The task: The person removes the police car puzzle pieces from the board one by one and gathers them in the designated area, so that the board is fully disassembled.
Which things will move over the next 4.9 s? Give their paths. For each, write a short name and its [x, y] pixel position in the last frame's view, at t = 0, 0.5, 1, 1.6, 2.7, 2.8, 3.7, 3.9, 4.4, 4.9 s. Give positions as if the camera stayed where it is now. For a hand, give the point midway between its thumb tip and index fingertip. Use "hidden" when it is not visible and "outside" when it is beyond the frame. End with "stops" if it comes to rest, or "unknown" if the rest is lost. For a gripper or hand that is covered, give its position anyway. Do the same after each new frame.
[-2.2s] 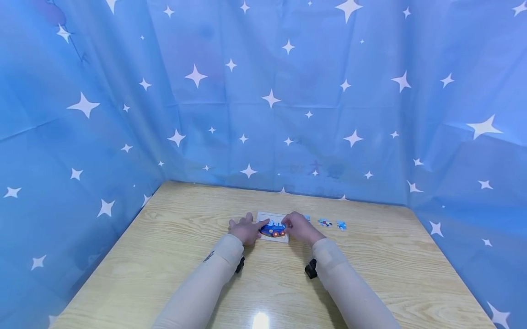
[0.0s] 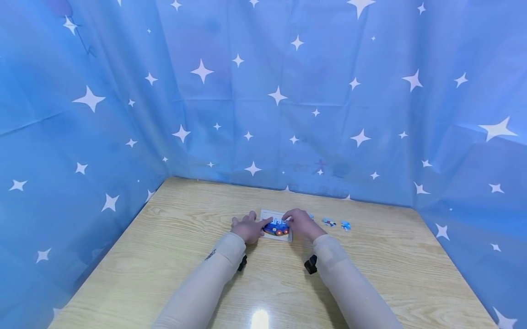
blue puzzle piece with car hood: [285, 225] [284, 225] [285, 225] [285, 225] [301, 225] [303, 224] [331, 232] [337, 234] [346, 238] [347, 239]
right hand: [291, 223] [292, 222] [292, 226] [292, 226] [309, 226] [312, 227] [340, 234] [345, 237] [354, 240] [357, 240]

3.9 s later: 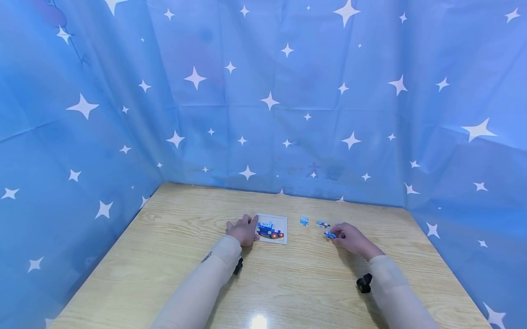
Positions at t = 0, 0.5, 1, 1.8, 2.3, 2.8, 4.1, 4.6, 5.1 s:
blue puzzle piece with car hood: [330, 235] [339, 238] stops
right hand: [338, 237] [348, 240] [350, 240] [336, 234] [291, 227] [278, 230] stops

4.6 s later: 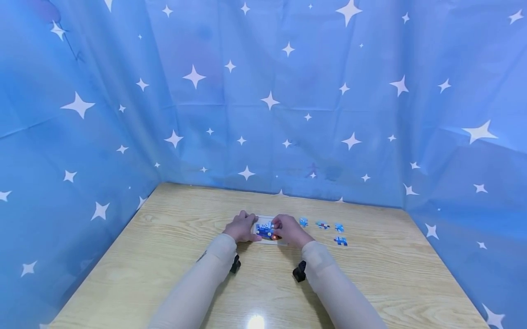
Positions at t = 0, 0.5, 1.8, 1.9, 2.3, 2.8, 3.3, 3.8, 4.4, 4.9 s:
blue and white puzzle piece with car window: [269, 228] [269, 228] [301, 229] [304, 230] [317, 233] [323, 237] stops
right hand: [279, 229] [279, 229] [311, 231] [314, 232] [327, 236] [333, 240] [333, 240] [331, 233] [287, 229] [274, 227]

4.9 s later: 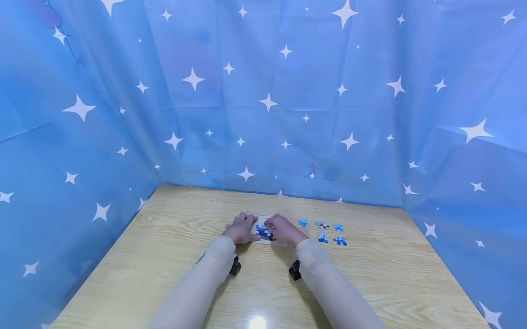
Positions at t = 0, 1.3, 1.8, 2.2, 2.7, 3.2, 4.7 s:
blue puzzle piece with car rear: [260, 228] [261, 228] [261, 228] [261, 228] [261, 228] [261, 227] [299, 232]
right hand: [273, 227] [270, 228] [272, 228] [271, 227] [269, 228] [269, 228] [307, 234]

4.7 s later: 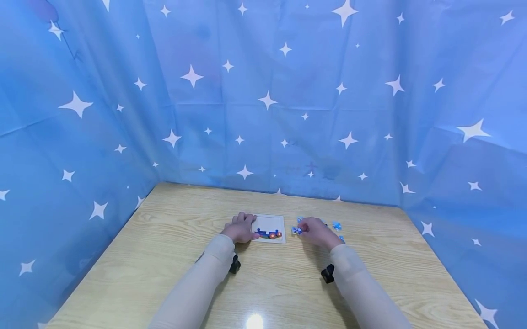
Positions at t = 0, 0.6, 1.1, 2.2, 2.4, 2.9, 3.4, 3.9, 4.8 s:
right hand: [306, 233] [312, 236] [312, 235] [285, 238] stops

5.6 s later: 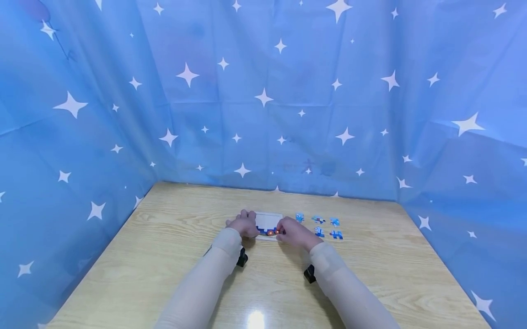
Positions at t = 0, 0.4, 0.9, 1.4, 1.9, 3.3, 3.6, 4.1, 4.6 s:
puzzle piece with red and yellow car bumper: [275, 231] [276, 232] [276, 233] [279, 232] [286, 230] [333, 243] [341, 247] stops
right hand: [283, 236] [283, 236] [286, 237] [286, 237] [294, 235] [341, 247] [349, 252] [350, 255] [338, 233]

